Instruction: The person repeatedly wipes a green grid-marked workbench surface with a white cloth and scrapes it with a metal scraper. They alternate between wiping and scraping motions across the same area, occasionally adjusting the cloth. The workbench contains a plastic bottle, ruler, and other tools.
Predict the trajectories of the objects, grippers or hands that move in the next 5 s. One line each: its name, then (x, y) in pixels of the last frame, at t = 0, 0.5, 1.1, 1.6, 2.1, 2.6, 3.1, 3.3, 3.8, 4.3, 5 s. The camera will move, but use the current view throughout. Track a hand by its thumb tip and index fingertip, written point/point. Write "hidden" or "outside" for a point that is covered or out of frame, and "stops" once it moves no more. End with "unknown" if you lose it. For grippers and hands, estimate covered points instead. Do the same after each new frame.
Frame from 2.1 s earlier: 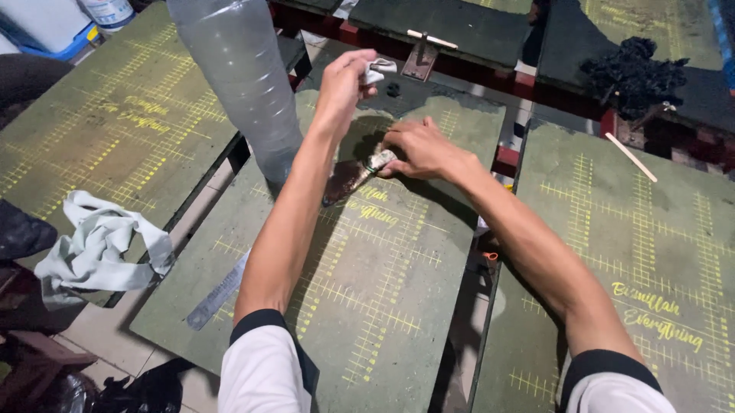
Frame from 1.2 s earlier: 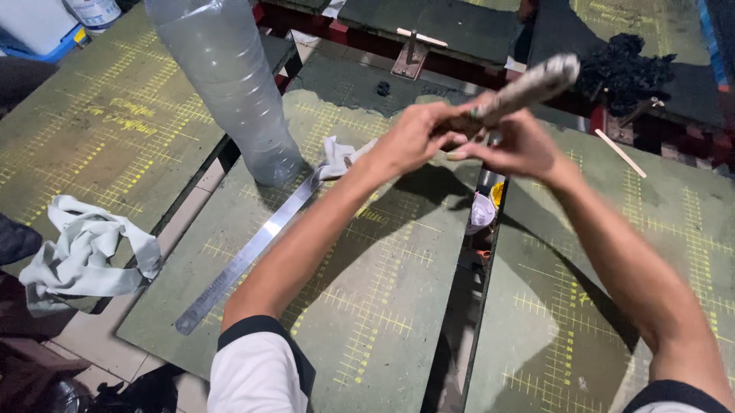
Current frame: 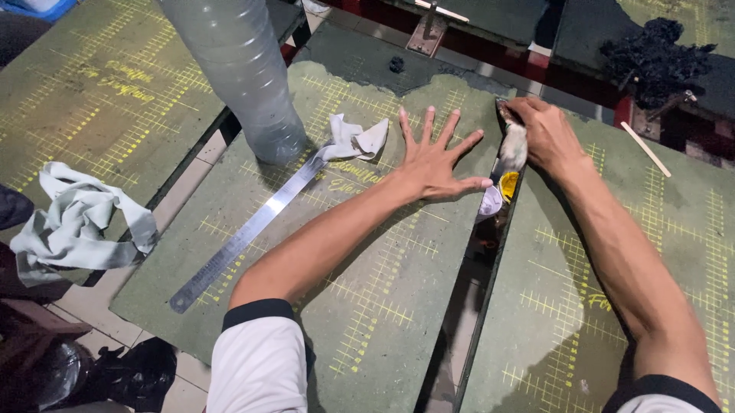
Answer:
metal scraper with a wrapped handle: (512, 135) (519, 125) (527, 121) (533, 117) (534, 114) (533, 118) (536, 127) (531, 127) (525, 119) (521, 116) (517, 122)
right hand: (513, 130)/(506, 110) (507, 110)/(501, 103) (520, 113)/(508, 104) (532, 116)/(509, 100) (537, 113)/(513, 89) (515, 100)/(513, 94) (513, 108)/(506, 104) (516, 111)/(503, 108) (522, 113)/(502, 101) (513, 104)/(498, 95) (505, 110)/(496, 99)

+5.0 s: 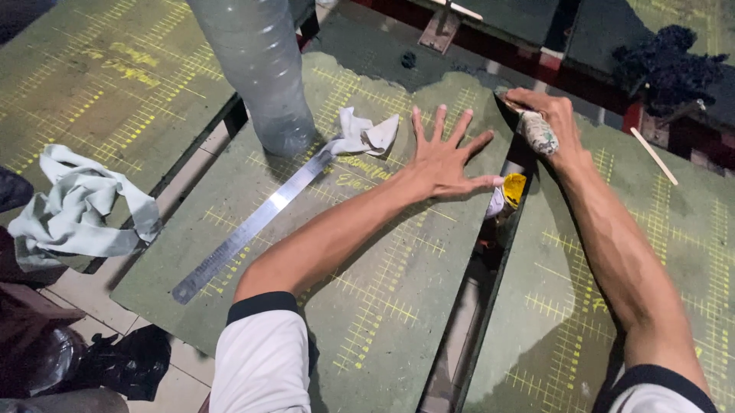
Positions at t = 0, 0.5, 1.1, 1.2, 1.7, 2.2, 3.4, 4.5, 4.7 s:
metal scraper with a wrapped handle: (527, 120) (538, 111) (521, 115) (528, 117) (519, 117) (516, 118) (519, 110) (502, 107) (569, 77)
right hand: (515, 107)/(506, 96) (515, 89)/(509, 84) (523, 107)/(501, 84) (519, 111)/(505, 95) (510, 105)/(497, 93) (503, 103)/(496, 95) (509, 97)/(499, 91) (505, 100)/(491, 80) (549, 69)/(529, 53)

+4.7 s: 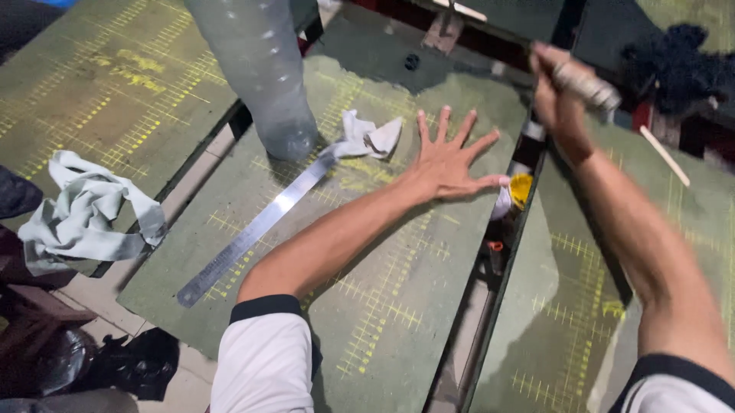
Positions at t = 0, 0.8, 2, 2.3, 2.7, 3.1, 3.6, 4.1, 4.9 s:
metal scraper with a wrapped handle: (571, 76) (544, 122) (539, 118) (538, 115) (538, 117) (538, 114) (542, 118) (532, 114) (531, 78)
right hand: (550, 68)/(530, 52) (533, 113)/(526, 99) (529, 108)/(524, 97) (524, 101)/(520, 91) (528, 102)/(520, 92) (534, 103)/(520, 89) (525, 119)/(522, 98) (530, 98)/(510, 91) (519, 74)/(510, 71)

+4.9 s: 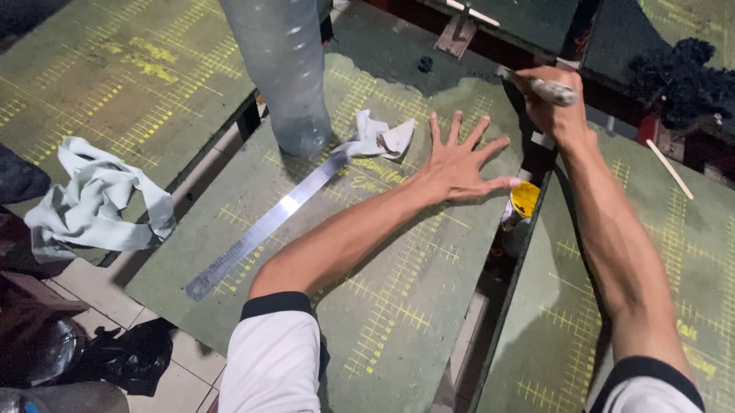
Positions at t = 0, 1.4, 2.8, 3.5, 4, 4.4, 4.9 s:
metal scraper with a wrapped handle: (539, 86) (516, 101) (446, 102) stops
left hand: (518, 181)/(512, 136) (522, 184)/(512, 138) (447, 95)/(444, 91) (430, 95)/(439, 91) (437, 92)/(441, 91) (433, 94)/(442, 93) (443, 96)/(444, 99)
right hand: (527, 81)/(518, 78) (506, 93)/(495, 85) (487, 83)/(488, 66) (500, 65)/(492, 72) (516, 67)/(520, 85) (500, 69)/(508, 84) (549, 55)/(565, 86)

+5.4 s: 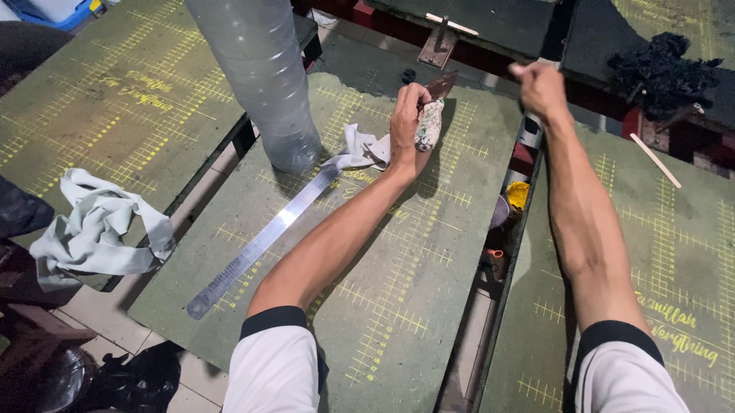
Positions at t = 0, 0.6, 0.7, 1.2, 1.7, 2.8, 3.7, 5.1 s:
metal scraper with a wrapped handle: (433, 110) (434, 109) (433, 110) (434, 110) (433, 109) (430, 110) (393, 96) (455, 121)
left hand: (419, 103)/(428, 102) (418, 104)/(430, 100) (425, 102)/(429, 101) (419, 103)/(430, 99) (418, 105)/(429, 103) (421, 103)/(427, 103) (389, 95)/(391, 92) (439, 121)/(445, 91)
right hand: (524, 74)/(512, 76) (508, 93)/(518, 92) (510, 89)/(519, 90) (499, 86)/(502, 94) (518, 80)/(534, 97) (524, 65)/(537, 79) (407, 65)/(412, 65) (436, 108)/(441, 100)

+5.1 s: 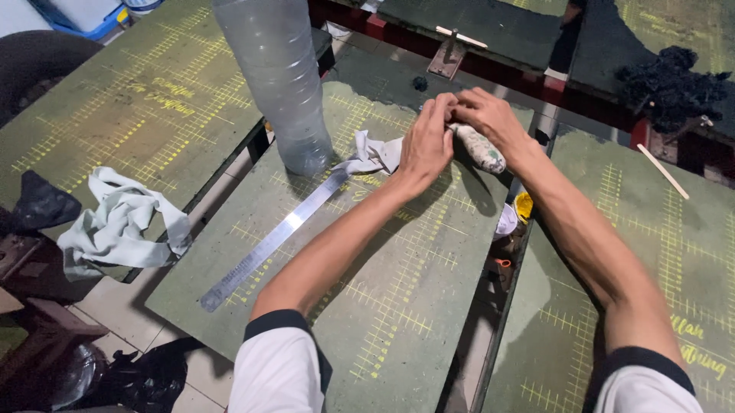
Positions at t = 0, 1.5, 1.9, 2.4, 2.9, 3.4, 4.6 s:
metal scraper with a wrapped handle: (466, 135) (454, 138) (460, 143) (455, 150) (448, 139) (449, 145) (448, 133)
small white cloth: (374, 154) (374, 154) (374, 154) (388, 148) (391, 144) (388, 146) (387, 140)
left hand: (450, 135)/(457, 106) (461, 223)/(460, 176) (422, 172)/(423, 134) (393, 160)/(397, 137) (391, 143)/(399, 128) (384, 157)/(392, 133) (388, 160)/(398, 137)
right hand: (448, 122)/(452, 115) (440, 133)/(438, 122) (441, 135)/(437, 123) (446, 143)/(443, 131) (436, 129)/(432, 121) (437, 136)/(435, 130) (434, 122)/(434, 117)

